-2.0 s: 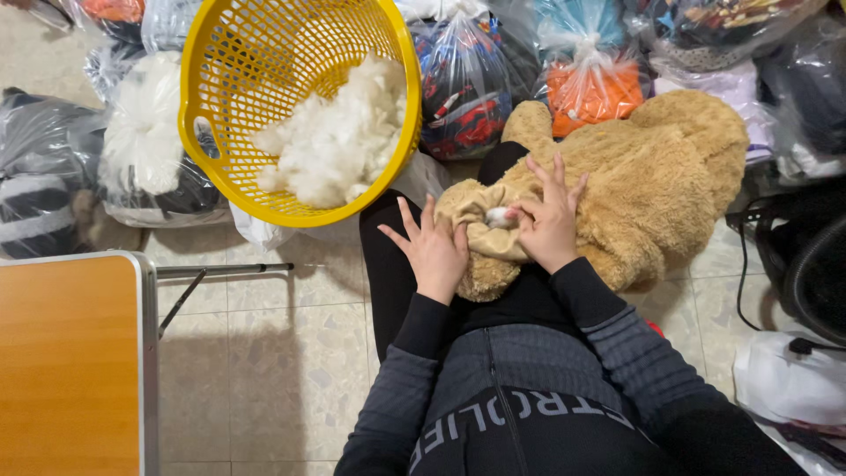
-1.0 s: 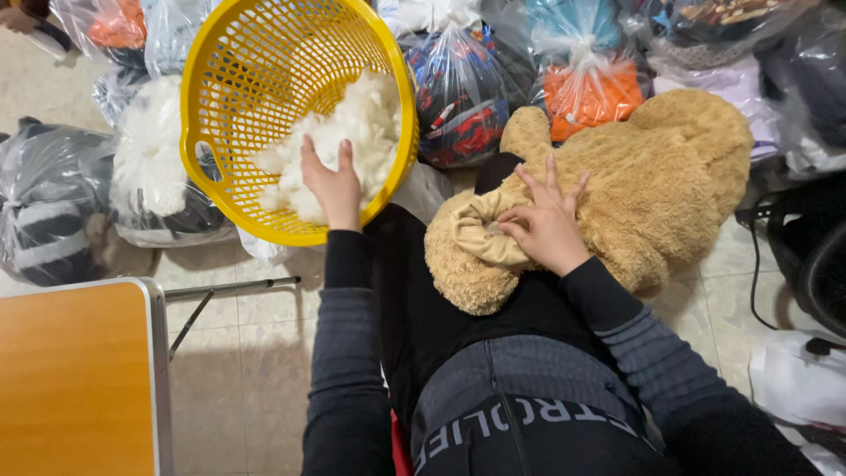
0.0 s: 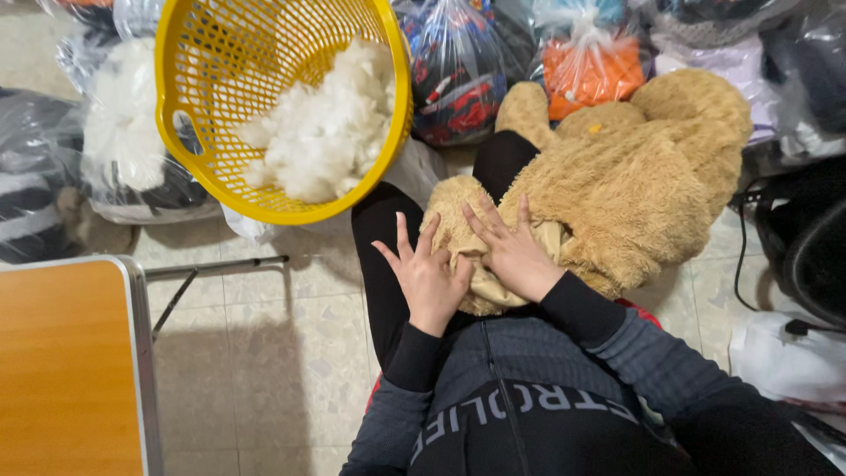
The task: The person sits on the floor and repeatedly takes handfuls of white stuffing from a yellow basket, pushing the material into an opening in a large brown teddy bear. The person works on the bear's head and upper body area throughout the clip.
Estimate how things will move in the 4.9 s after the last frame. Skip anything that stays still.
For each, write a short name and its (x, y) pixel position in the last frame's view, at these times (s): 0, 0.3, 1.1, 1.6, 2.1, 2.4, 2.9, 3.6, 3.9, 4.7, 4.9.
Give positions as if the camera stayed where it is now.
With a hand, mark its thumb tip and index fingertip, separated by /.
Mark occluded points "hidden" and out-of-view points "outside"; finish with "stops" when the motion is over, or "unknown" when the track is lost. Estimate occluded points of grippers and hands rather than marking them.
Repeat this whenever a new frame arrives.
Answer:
tuft of white stuffing: hidden hidden (498, 252) (495, 256) (501, 229) (493, 226) (420, 182) hidden hidden hidden hidden
left hand: (464, 256)/(451, 266) (462, 260)/(450, 270) (467, 255)/(455, 263) (467, 254)/(456, 257) (464, 252)/(451, 257) (497, 241)/(482, 220) (413, 197)/(415, 174) (483, 247)/(449, 241) (481, 266)/(468, 263) (461, 256)/(450, 250) (463, 252)/(451, 246)
right hand: (489, 266)/(492, 269) (493, 265)/(495, 262) (512, 261)/(518, 254) (511, 256)/(512, 261) (517, 221)/(510, 222) (501, 231)/(505, 229) (495, 250)/(504, 239) (496, 283)/(496, 277) (493, 319)/(492, 315) (491, 265)/(488, 261) (482, 263)/(483, 264)

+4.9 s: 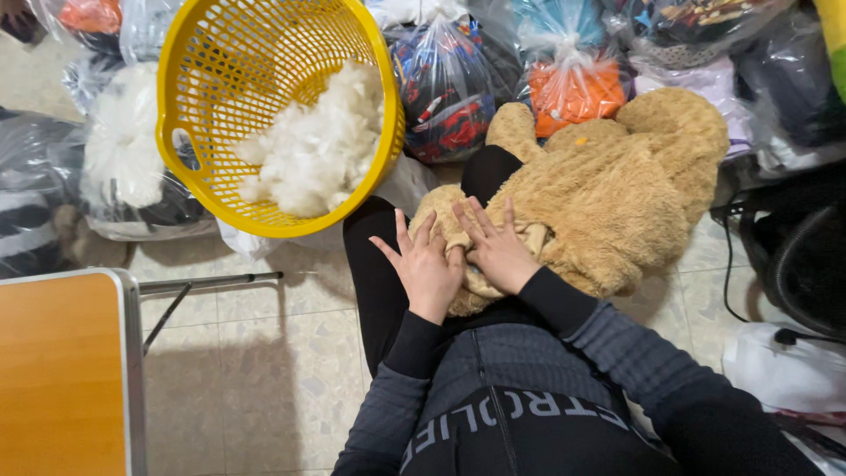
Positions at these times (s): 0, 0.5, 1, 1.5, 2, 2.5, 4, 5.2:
tuft of white stuffing: hidden hidden (497, 218) (495, 212) (448, 190) hidden hidden hidden
tuft of white stuffing: hidden hidden hidden hidden hidden (490, 231) (499, 230) (496, 210)
left hand: (457, 246)/(444, 240) (450, 247)/(441, 245) (451, 241)/(438, 240) (491, 234)/(490, 190) (444, 203)/(445, 192) (326, 160)/(259, 161) (463, 247)/(452, 245) (468, 230)/(457, 206)
right hand: (475, 259)/(476, 260) (488, 250)/(486, 247) (522, 213)/(511, 211) (506, 210)/(503, 207) (472, 259)/(503, 187) (480, 263)/(506, 212) (507, 233)/(500, 224) (503, 210)/(501, 199)

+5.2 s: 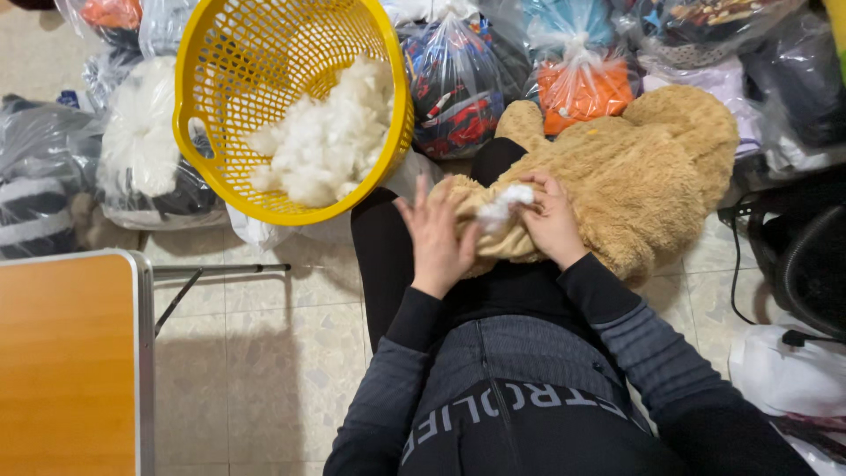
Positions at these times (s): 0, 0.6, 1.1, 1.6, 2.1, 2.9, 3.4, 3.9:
large brown teddy bear: (605, 182) (603, 190) (603, 187) (601, 193) (603, 189) (595, 196) stops
tuft of white stuffing: (504, 206) (411, 173) hidden hidden hidden hidden hidden hidden
left hand: (476, 224)/(465, 199) (399, 194)/(409, 159) (423, 195)/(410, 185) (461, 239)/(456, 239) (462, 242)/(453, 239) (448, 243)/(443, 242) (448, 244)/(442, 241) (463, 239)/(467, 224)
right hand: (511, 207)/(509, 195) (500, 220)/(501, 215) (492, 243)/(499, 232) (496, 265)/(505, 265) (489, 238)/(487, 239) (506, 231)/(500, 236) (515, 222)/(507, 221) (509, 223)/(501, 220)

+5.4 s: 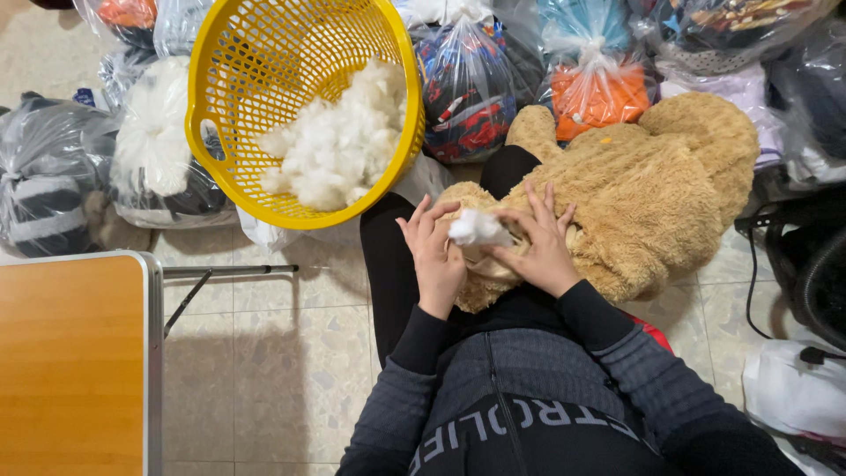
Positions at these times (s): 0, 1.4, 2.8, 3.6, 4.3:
large brown teddy bear: (619, 201) (616, 204) (625, 221) (615, 208) (620, 209)
tuft of white stuffing: (477, 229) (485, 235) (505, 239) (339, 148) hidden
left hand: (451, 237)/(463, 223) (476, 246)/(473, 229) (512, 252)/(510, 230) (365, 153)/(334, 144) (488, 238)/(462, 234)
right hand: (486, 253)/(496, 214) (487, 265)/(509, 201) (528, 248)/(516, 243) (478, 281)/(510, 208) (501, 282)/(490, 274)

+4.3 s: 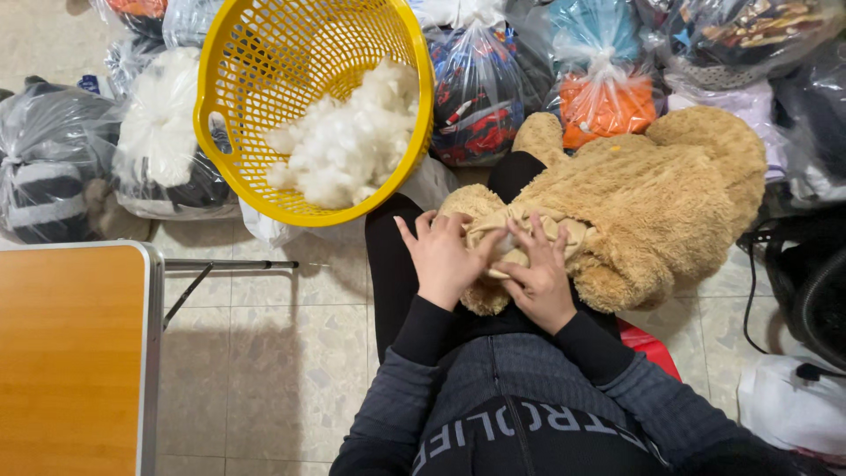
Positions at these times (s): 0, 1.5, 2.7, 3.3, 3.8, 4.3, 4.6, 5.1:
tuft of white stuffing: hidden hidden (511, 232) (510, 229) (453, 173) hidden hidden hidden
left hand: (494, 234)/(468, 229) (480, 240)/(470, 247) (490, 250)/(484, 212) (502, 243)/(496, 234) (458, 186)/(454, 175) (481, 217)/(463, 216) (485, 233)/(470, 232) (475, 234)/(464, 233)
right hand: (504, 279)/(494, 270) (501, 266)/(503, 263) (532, 234)/(532, 232) (511, 264)/(525, 208) (495, 272)/(511, 211) (509, 244)/(519, 232) (510, 253)/(511, 244) (504, 248)/(501, 250)

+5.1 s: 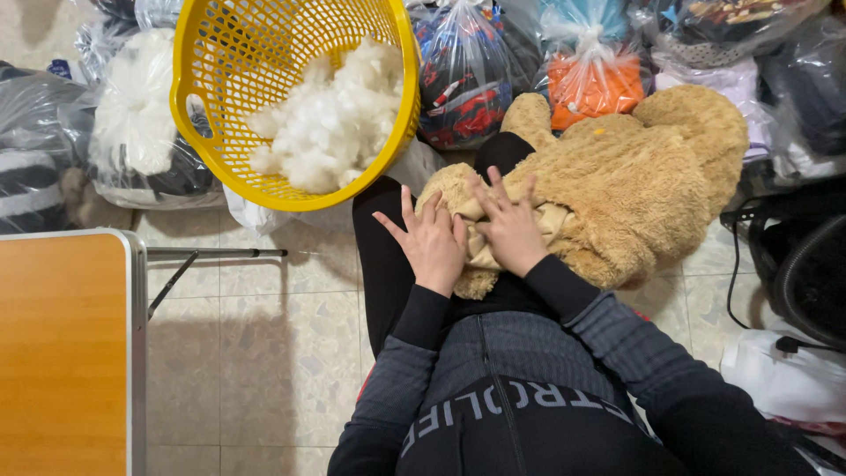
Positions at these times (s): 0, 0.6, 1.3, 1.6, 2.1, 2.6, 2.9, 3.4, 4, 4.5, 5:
large brown teddy bear: (613, 189) (611, 192) (609, 192) (615, 189) (622, 203) (617, 207) (614, 209) (618, 202) (622, 190) stops
tuft of white stuffing: (496, 221) (504, 217) (510, 210) (519, 203) (517, 196) (503, 201) (433, 127) hidden hidden hidden hidden
left hand: (458, 217)/(446, 216) (458, 224)/(447, 232) (491, 228)/(490, 205) (493, 216)/(495, 213) (496, 201)/(503, 201) (498, 202)/(501, 193) (420, 128)/(417, 128) (425, 174)/(416, 167) (475, 228)/(462, 231) (465, 226)/(454, 231) (459, 225)/(448, 228)
right hand: (487, 231)/(485, 234) (526, 210)/(517, 213) (531, 209)/(520, 204) (539, 209)/(528, 202) (532, 196)/(529, 192) (523, 197)/(510, 185) (488, 228)/(514, 177) (483, 247)/(524, 197) (503, 259)/(507, 258) (492, 229)/(491, 227) (499, 226)/(507, 227)

